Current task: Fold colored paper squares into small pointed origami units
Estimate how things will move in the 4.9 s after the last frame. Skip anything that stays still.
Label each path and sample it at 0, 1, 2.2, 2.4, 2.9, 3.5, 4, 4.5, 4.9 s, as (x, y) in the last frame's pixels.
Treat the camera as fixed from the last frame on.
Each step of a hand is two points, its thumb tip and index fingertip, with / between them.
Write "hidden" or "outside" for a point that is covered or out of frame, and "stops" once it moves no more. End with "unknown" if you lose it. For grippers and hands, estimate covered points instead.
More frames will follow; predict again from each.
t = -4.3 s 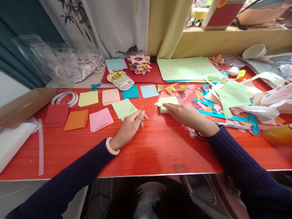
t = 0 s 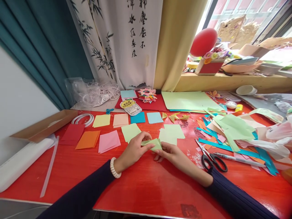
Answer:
light green paper square: (152, 145) (157, 150) (156, 151) (156, 150) (157, 153) (155, 152) (156, 150) stops
left hand: (154, 144)/(151, 141) (155, 143)/(152, 149) (155, 143)/(153, 148) (154, 143)/(152, 148) (155, 146)/(151, 151) (154, 147)/(152, 151) (154, 148)/(155, 146) stops
right hand: (155, 150)/(151, 150) (156, 148)/(155, 155) (156, 148)/(156, 155) (156, 148)/(156, 156) (160, 150)/(157, 149) (164, 170)/(156, 160) (164, 170)/(155, 160) (165, 174)/(154, 163) (163, 173)/(154, 161)

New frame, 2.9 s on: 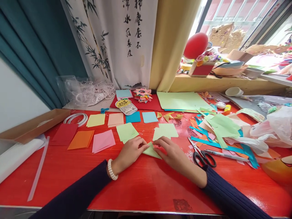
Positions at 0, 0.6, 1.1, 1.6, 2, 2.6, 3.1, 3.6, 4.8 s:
left hand: (150, 143)/(146, 148) (148, 145)/(147, 149) (149, 146)/(149, 144) (149, 146)/(149, 145) (149, 146)/(149, 145) (148, 145)/(149, 145) (149, 145)/(148, 146) (148, 144)/(148, 147) (144, 161)/(146, 154)
right hand: (155, 148)/(152, 147) (158, 166)/(150, 157) (158, 167)/(150, 157) (159, 170)/(149, 160) (157, 170)/(148, 158) (157, 170)/(149, 159) (157, 170)/(149, 159) (157, 170)/(149, 159) (162, 163)/(155, 158)

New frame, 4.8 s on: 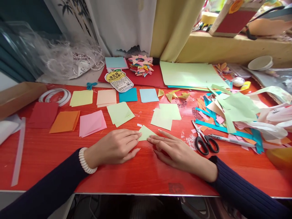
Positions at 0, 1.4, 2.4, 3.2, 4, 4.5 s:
light green paper square: (146, 134) (164, 139) (150, 149) (147, 149) (152, 136) (158, 132)
left hand: (138, 148)/(141, 140) (141, 147)/(141, 141) (146, 154)/(151, 139) (143, 147)/(147, 139) (144, 129)/(149, 134) (144, 140)/(154, 138)
right hand: (159, 150)/(152, 145) (174, 138)/(174, 143) (166, 168)/(151, 163) (170, 188)/(157, 191) (155, 133)/(149, 119) (160, 125)/(154, 121)

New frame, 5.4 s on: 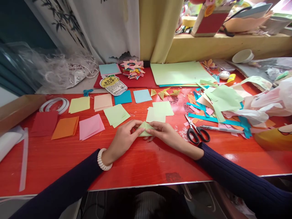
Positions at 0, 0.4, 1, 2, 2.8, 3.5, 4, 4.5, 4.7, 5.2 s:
light green paper square: (146, 130) (145, 130) (143, 131) (143, 133) (144, 133) (154, 140) (141, 140) (142, 144) (141, 140) (140, 139)
left hand: (144, 128)/(144, 125) (143, 125)/(143, 127) (143, 126)/(143, 129) (142, 129)/(141, 133) (137, 146)/(143, 139) (127, 147)/(131, 145) (140, 149)/(140, 133) (132, 147)/(138, 155) (128, 142)/(138, 151) (133, 148)/(137, 143)
right hand: (147, 130)/(144, 132) (145, 134)/(145, 130) (146, 130)/(145, 134) (150, 152)/(139, 147) (152, 148)/(143, 141) (165, 137)/(160, 137) (157, 137)/(150, 130) (154, 151)/(144, 146) (154, 149)/(148, 148) (149, 150)/(142, 145)

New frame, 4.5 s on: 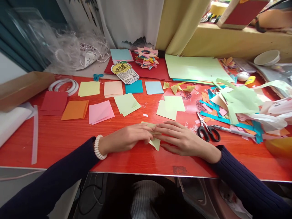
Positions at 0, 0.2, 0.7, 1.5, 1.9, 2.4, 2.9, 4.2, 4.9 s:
light green paper square: (153, 135) (152, 131) (151, 129) (150, 127) (149, 126) (149, 126) (150, 127) (150, 129) (148, 128)
left hand: (143, 137)/(149, 145) (139, 131)/(148, 140) (144, 137)/(147, 133) (143, 141)/(146, 137) (143, 142)/(150, 136) (143, 142)/(149, 137) (143, 141)/(149, 136) (143, 134)/(143, 131) (140, 138)/(146, 138)
right hand: (164, 143)/(155, 137) (165, 141)/(158, 139) (159, 142)/(153, 136) (154, 140)/(154, 141) (154, 132)/(156, 134) (153, 130)/(156, 132) (159, 142)/(153, 137) (159, 137)/(149, 135) (154, 136)/(151, 138)

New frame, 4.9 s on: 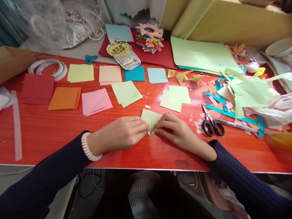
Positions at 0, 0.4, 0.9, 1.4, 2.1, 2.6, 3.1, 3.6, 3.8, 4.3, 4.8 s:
light green paper square: (151, 120) (150, 120) (149, 120) (151, 121) (152, 125) (154, 122) (154, 123) (153, 121) (153, 122) (153, 125) (148, 129)
left hand: (142, 132)/(148, 132) (139, 134)/(150, 133) (141, 137)/(151, 134) (141, 136)/(150, 134) (137, 125)/(143, 126) (141, 130)/(150, 128) (138, 128)/(150, 129) (137, 131)/(153, 132) (140, 132)/(152, 132) (135, 129)/(145, 133) (136, 127)/(148, 124)
right hand: (157, 130)/(154, 132) (155, 127)/(155, 128) (154, 126)/(155, 128) (160, 138)/(155, 136) (164, 134)/(158, 124) (161, 136)/(154, 126) (158, 131)/(156, 131) (154, 127)/(157, 128) (154, 126)/(160, 126) (165, 120)/(158, 116) (161, 137)/(154, 133)

